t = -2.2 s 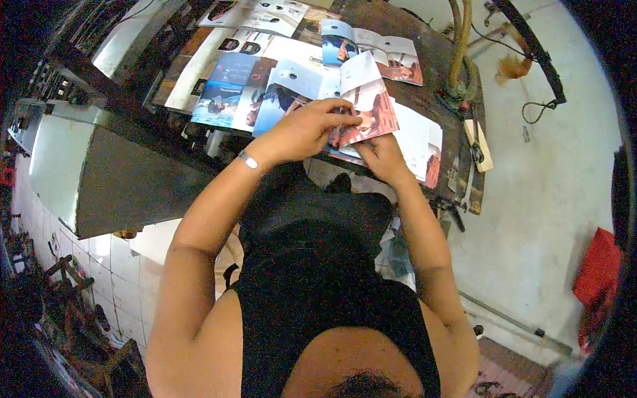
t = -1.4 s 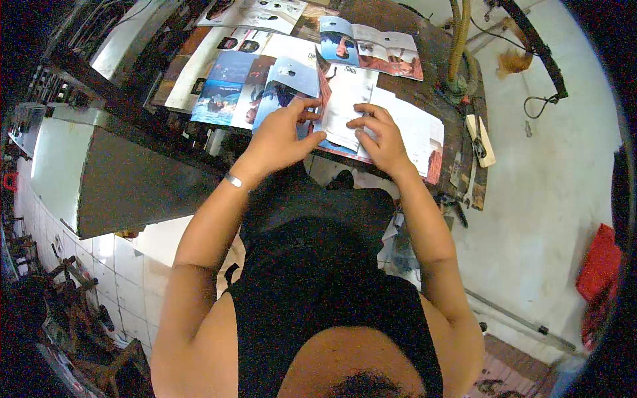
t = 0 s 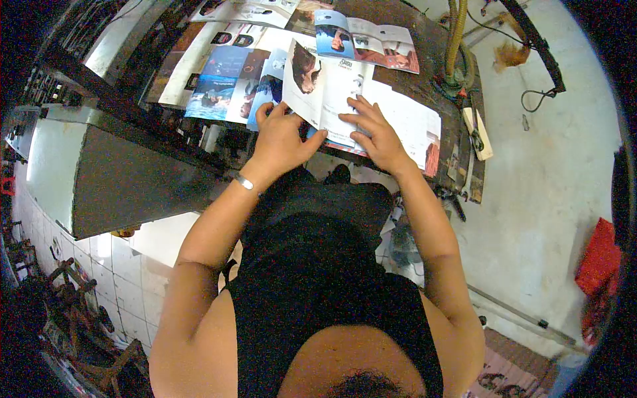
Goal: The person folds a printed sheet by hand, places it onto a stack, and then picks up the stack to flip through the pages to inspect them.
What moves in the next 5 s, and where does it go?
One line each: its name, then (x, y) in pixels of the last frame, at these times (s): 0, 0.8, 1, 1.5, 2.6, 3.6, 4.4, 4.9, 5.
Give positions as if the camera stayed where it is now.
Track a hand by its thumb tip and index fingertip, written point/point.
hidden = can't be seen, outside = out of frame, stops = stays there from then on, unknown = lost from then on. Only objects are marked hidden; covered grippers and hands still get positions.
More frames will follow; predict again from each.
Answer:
left hand: (323, 133)/(315, 117) (317, 135)/(313, 118) (309, 135)/(307, 111) (292, 115)/(280, 106) (302, 132)/(278, 103) stops

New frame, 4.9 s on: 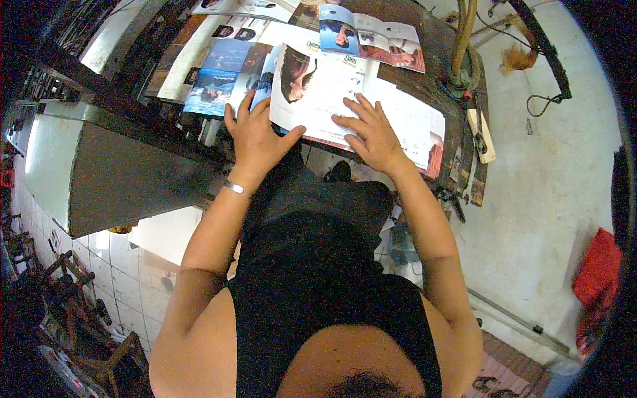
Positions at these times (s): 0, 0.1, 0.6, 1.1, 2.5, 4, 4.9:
left hand: (299, 130)/(280, 102) (299, 130)/(280, 101) (299, 130)/(279, 100) (299, 130)/(277, 100) (314, 126)/(324, 106) (315, 127)/(345, 121) (314, 126)/(336, 108)

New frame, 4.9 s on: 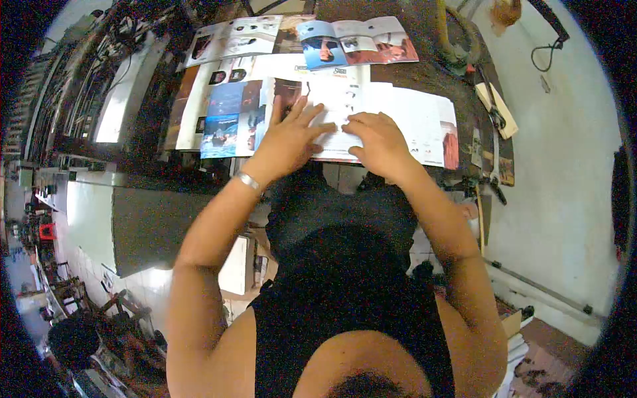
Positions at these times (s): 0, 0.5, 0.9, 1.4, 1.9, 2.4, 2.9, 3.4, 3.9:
left hand: (316, 147)/(331, 125) (286, 152)/(262, 125) (314, 168)/(304, 137) (320, 170)/(326, 151) (317, 165)/(325, 155) (297, 104)/(308, 90) (323, 91)/(332, 69) (341, 141)/(351, 109) (335, 136)/(346, 115)
right hand: (354, 149)/(346, 128) (353, 150)/(348, 130) (355, 150)/(347, 128) (358, 157)/(352, 126) (384, 177)/(386, 134) (448, 152)/(454, 124) (446, 133)/(460, 108) (456, 126)/(462, 103) (437, 128)/(429, 101)

